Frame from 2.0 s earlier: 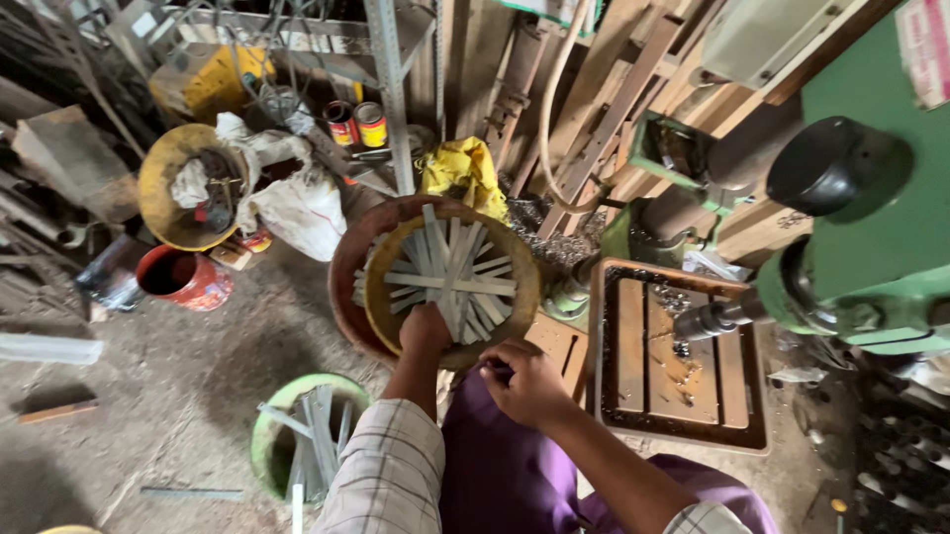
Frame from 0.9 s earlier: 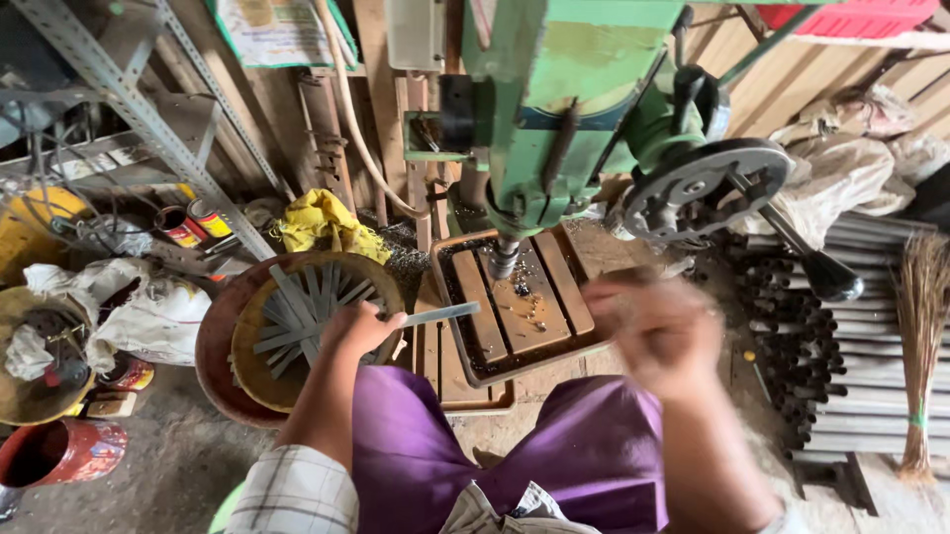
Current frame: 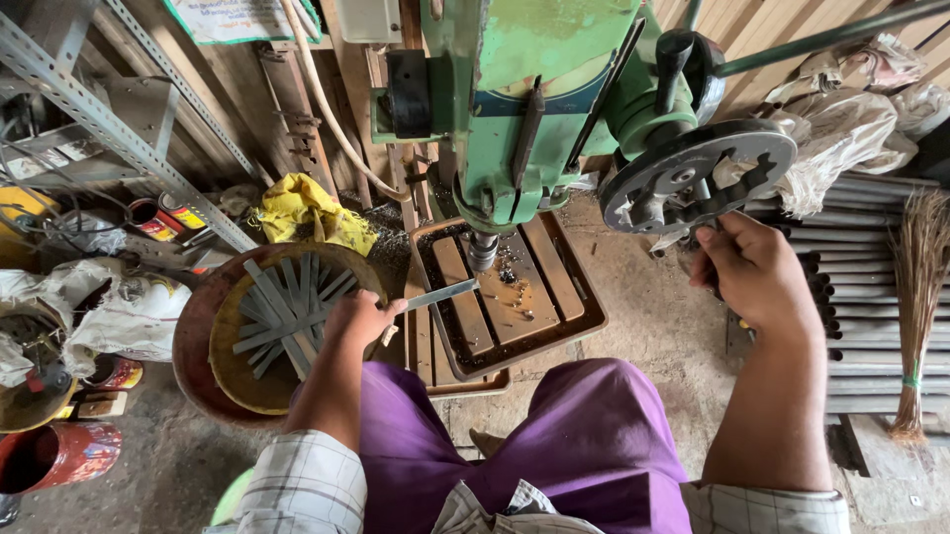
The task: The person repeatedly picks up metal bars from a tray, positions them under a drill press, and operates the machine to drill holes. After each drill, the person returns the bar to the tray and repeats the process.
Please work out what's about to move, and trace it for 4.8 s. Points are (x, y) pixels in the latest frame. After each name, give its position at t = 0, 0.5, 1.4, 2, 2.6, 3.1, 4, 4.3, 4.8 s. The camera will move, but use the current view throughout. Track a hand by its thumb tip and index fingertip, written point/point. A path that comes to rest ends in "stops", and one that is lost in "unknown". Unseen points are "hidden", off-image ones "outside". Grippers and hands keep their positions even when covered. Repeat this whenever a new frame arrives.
flat metal bar: (414, 303) (413, 302) (415, 300) (414, 301) (415, 298) (413, 301) (389, 286) (404, 294) (426, 300)
left hand: (407, 304)/(376, 314) (407, 304)/(376, 310) (417, 308)/(412, 300) (417, 307)/(414, 298) (417, 304)/(412, 298) (415, 307)/(412, 305) (389, 298)/(391, 284) (403, 292)/(393, 285) (436, 299)/(424, 298)
right hand: (704, 233)/(696, 242) (669, 223)/(665, 247) (657, 222)/(670, 234) (656, 217)/(667, 236) (659, 219)/(665, 232) (647, 217)/(653, 229) (677, 235)/(694, 256) (671, 236)/(681, 241) (667, 243)/(684, 255)

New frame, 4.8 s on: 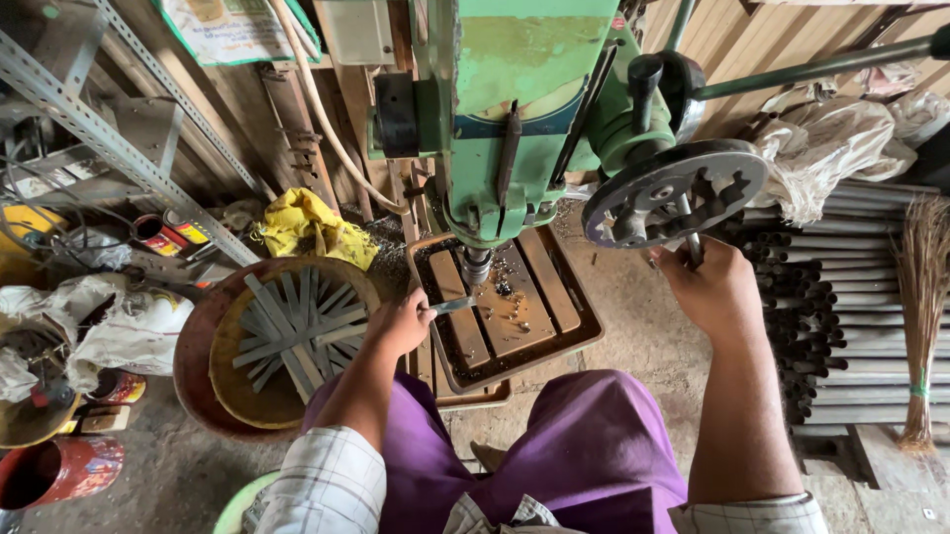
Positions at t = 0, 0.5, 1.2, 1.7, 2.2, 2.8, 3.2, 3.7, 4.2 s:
right hand: (656, 254)/(674, 265) (653, 252)/(671, 267) (654, 250)/(663, 253) (655, 248)/(661, 250) (640, 234)/(657, 241) (649, 227)/(663, 249) (651, 225)/(659, 240) (651, 221)/(659, 229) (635, 215)/(641, 209)

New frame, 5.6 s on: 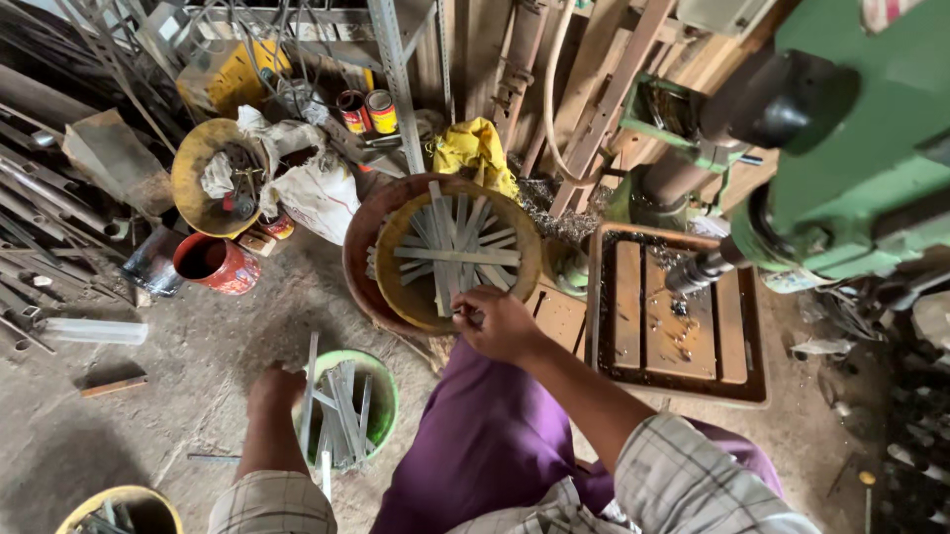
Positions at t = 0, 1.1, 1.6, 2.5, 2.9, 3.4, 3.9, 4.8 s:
flat metal bar: (456, 257) (494, 259) (597, 347) (575, 305) stops
left hand: (301, 370)/(284, 356) (487, 262)/(492, 257) (602, 353)/(577, 344) (606, 309)/(588, 304) stops
right hand: (457, 319)/(457, 307) (491, 325)/(490, 315) (605, 404)/(603, 393) outside outside outside outside outside/(942, 387)

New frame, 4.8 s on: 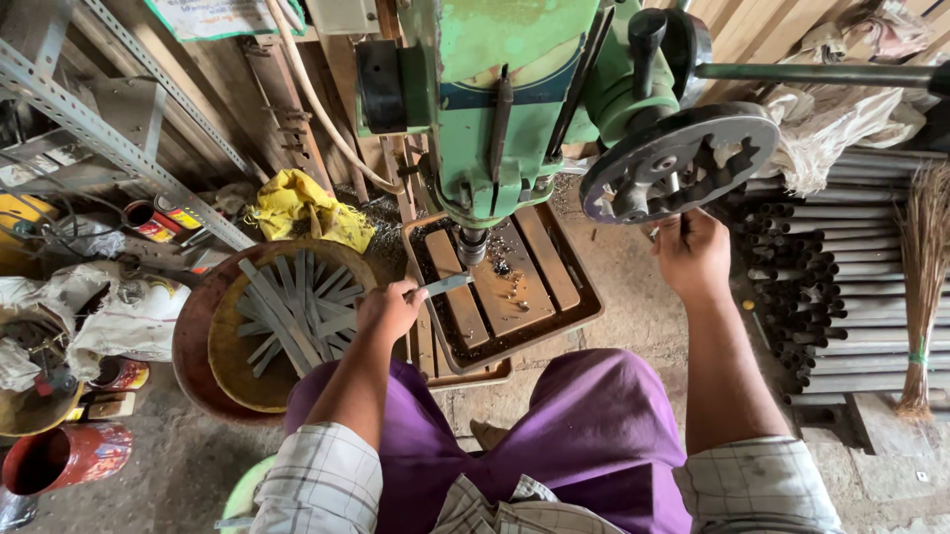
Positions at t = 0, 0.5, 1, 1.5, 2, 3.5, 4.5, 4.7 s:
flat metal bar: (405, 300) (400, 302) (398, 305) (398, 304) (397, 299) (369, 286) (397, 311) (398, 308)
left hand: (425, 292)/(418, 296) (419, 306)/(413, 300) (417, 308)/(413, 303) (419, 307)/(411, 305) (418, 304)/(414, 297) (365, 300)/(375, 286) (425, 294)/(418, 295) (425, 291)/(418, 294)
right hand: (664, 204)/(657, 225) (664, 207)/(666, 227) (660, 203)/(661, 227) (662, 207)/(665, 227) (659, 206)/(661, 231) (688, 215)/(702, 243) (690, 219)/(703, 253) (691, 220)/(702, 254)

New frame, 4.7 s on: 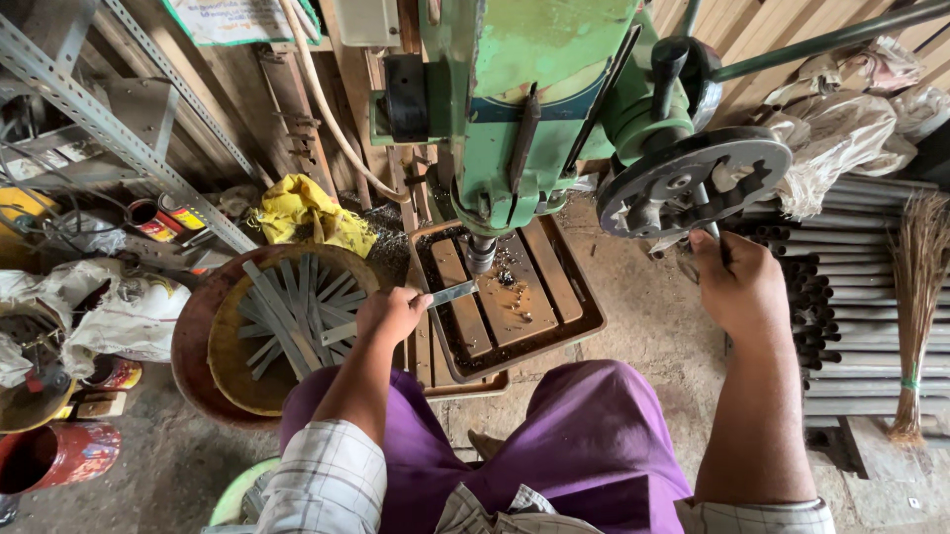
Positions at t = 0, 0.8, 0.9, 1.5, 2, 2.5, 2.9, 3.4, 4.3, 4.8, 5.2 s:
flat metal bar: (402, 311) (404, 308) (403, 308) (404, 308) (399, 309) (398, 309) (401, 309) (402, 308) (416, 315) (335, 300) (210, 407)
left hand: (430, 296)/(422, 299) (432, 295)/(424, 298) (432, 295)/(423, 298) (432, 294)/(422, 300) (434, 303)/(419, 304) (425, 308)/(418, 309) (426, 308)/(421, 304) (426, 307)/(422, 307) (436, 321)/(424, 324) (361, 283)/(350, 285) (222, 420)/(210, 431)
right hand: (697, 234)/(707, 267) (692, 231)/(697, 261) (687, 233)/(690, 259) (686, 230)/(688, 250) (668, 224)/(673, 245) (665, 221)/(670, 244) (665, 221)/(669, 239) (660, 215)/(665, 232) (740, 229)/(756, 230) (626, 303)/(625, 309) (313, 360)/(311, 350)

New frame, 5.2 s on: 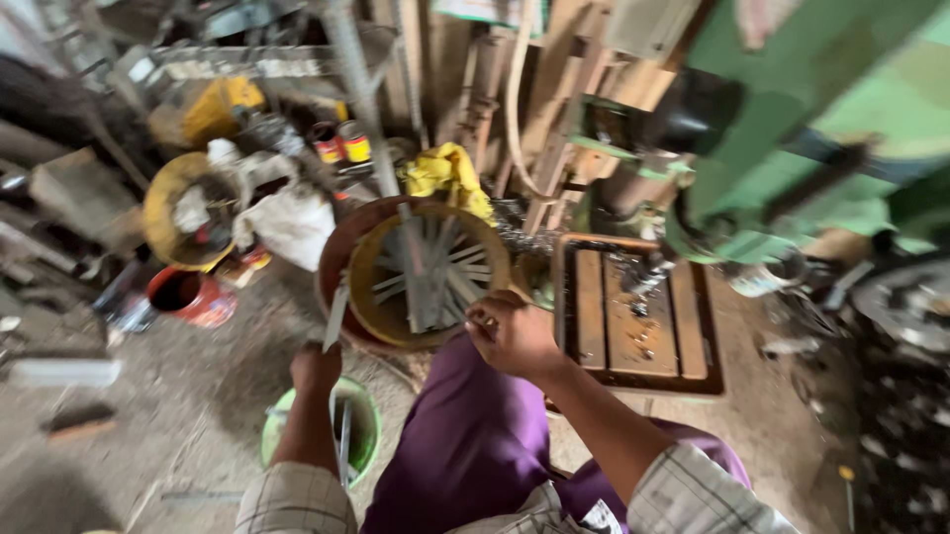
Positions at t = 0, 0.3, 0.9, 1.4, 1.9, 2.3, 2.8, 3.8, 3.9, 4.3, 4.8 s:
flat metal bar: (334, 323) (316, 422) hidden hidden hidden hidden hidden hidden hidden hidden hidden
flat metal bar: hidden hidden (397, 271) (413, 270) (525, 297) (537, 309) stops
left hand: (340, 338)/(325, 343) (313, 386)/(301, 400) (423, 306)/(417, 305) (422, 261)/(426, 262) (534, 301)/(524, 295) (555, 316)/(545, 308) (556, 317)/(545, 307) (559, 318)/(551, 311) stops
right hand: (470, 325)/(472, 315) (427, 303)/(427, 296) (441, 289)/(443, 287) (468, 313)/(469, 309) (790, 356)/(785, 335) outside (926, 368)/(899, 368) (870, 344)/(867, 360) (874, 343)/(863, 360) (871, 342)/(866, 358) (863, 339)/(866, 360)

